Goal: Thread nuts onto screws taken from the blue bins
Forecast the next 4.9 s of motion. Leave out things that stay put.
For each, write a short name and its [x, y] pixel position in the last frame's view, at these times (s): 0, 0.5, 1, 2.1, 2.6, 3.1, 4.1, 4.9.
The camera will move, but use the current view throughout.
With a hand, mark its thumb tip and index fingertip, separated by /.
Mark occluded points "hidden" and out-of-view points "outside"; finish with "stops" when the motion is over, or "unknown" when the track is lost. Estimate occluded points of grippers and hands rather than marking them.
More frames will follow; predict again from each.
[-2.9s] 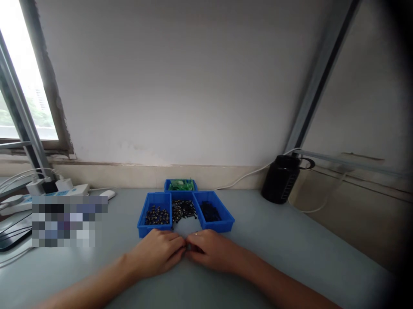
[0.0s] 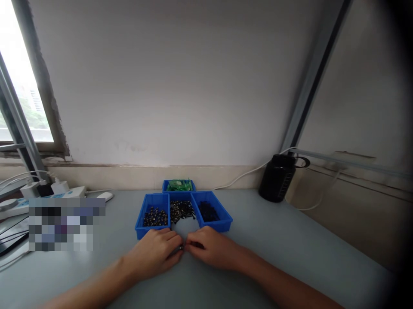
left hand: [180, 251]/[177, 253] [183, 254]/[178, 256] [181, 253]/[176, 256] [184, 254]/[180, 254] [181, 256]/[177, 259] [181, 253]/[177, 255] [182, 250]/[179, 248] [165, 219]/[164, 222]
right hand: [188, 248]/[192, 256] [190, 254]/[192, 261] [189, 252]/[192, 257] [190, 253]/[193, 258] [188, 255]/[192, 259] [190, 252]/[191, 254] [189, 249]/[191, 253] [188, 253]/[182, 248]

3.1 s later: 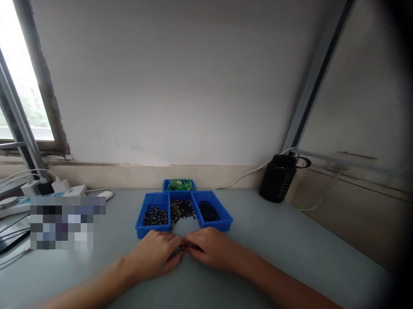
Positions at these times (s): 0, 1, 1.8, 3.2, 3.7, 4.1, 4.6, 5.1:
small dark metal screw: hidden hidden hidden hidden [172, 226] [172, 229] [178, 238] [184, 242]
left hand: [181, 252]/[177, 254] [182, 248]/[180, 247] [165, 218]/[164, 220] [173, 242]/[172, 225] [175, 243]/[172, 232] [175, 243]/[170, 231] [176, 244]/[174, 246] [182, 248]/[177, 251]
right hand: [190, 251]/[192, 253] [190, 248]/[191, 251] [188, 252]/[182, 247] [190, 254]/[183, 248] [189, 254]/[183, 248] [189, 254]/[183, 249] [189, 254]/[183, 248] [186, 247]/[189, 254]

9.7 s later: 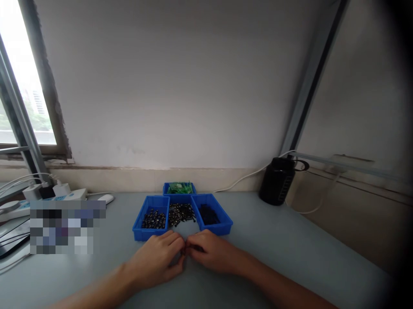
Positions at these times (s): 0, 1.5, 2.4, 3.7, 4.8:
right hand: [190, 252]/[192, 261] [190, 255]/[187, 257] [189, 263]/[192, 265] [191, 258]/[193, 261] [190, 255]/[191, 257]

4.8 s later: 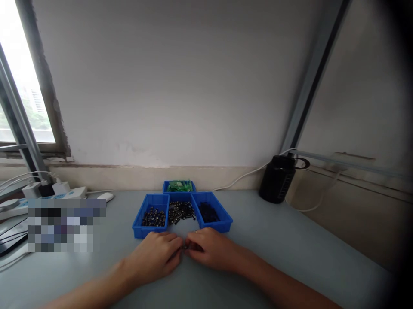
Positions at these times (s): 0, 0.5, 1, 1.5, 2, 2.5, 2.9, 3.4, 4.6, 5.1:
small dark metal screw: [184, 247] [182, 248] [174, 227] hidden hidden hidden hidden hidden hidden hidden
small dark metal screw: hidden hidden hidden hidden hidden hidden hidden [174, 224] [174, 230] [180, 236]
left hand: [178, 252]/[177, 255] [179, 249]/[177, 256] [171, 229]/[168, 235] [155, 214]/[154, 217] [174, 243]/[172, 229] [176, 240]/[172, 229] [175, 241]/[174, 224] [175, 241]/[175, 225] [177, 247]/[175, 239] [179, 252]/[180, 243]
right hand: [190, 252]/[191, 254] [189, 254]/[187, 256] [190, 253]/[184, 250] [190, 255]/[183, 250] [190, 257]/[184, 253] stops

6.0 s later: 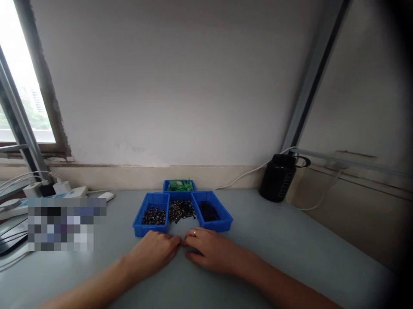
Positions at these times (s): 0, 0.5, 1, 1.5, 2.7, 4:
small dark metal screw: [179, 242] [183, 245] [184, 247] [185, 247] stops
left hand: [176, 246]/[175, 251] [181, 250]/[178, 252] [183, 251]/[179, 253] [181, 252]/[177, 253] [181, 251]/[176, 253] [182, 255]/[179, 256]
right hand: [189, 257]/[186, 252] [187, 253]/[191, 255] [186, 249]/[191, 254] [190, 247]/[191, 251] [190, 250]/[192, 254] [189, 254]/[191, 256]

